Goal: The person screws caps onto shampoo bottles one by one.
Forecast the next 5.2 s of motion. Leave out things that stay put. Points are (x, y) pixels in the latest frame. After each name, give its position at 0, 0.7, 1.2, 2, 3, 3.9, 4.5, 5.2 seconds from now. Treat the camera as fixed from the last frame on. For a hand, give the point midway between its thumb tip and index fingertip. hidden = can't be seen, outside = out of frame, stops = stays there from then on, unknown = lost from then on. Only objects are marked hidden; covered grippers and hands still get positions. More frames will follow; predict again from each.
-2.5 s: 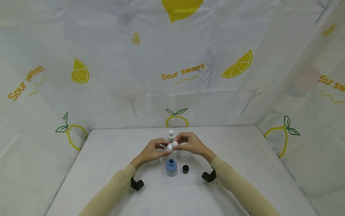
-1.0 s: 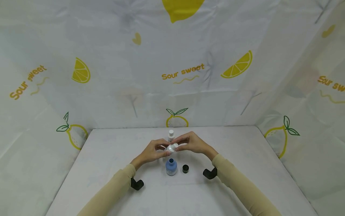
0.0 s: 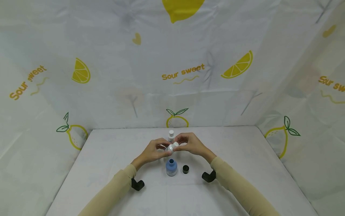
left hand: (176, 150) (176, 150) (176, 150) (176, 151) (168, 157) (175, 167) stops
right hand: (178, 147) (178, 146) (178, 146) (187, 144) (191, 149) (195, 159) (193, 166) (190, 169)

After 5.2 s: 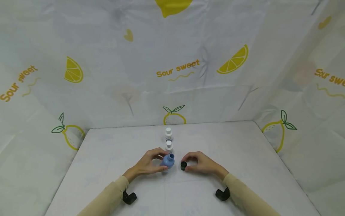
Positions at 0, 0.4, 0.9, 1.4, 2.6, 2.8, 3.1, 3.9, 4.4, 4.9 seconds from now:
black bottle cap: (183, 166) (183, 161) (182, 157) (179, 157) (173, 158) stops
right hand: (187, 167) (187, 162) (185, 158) (180, 159) (175, 160) stops

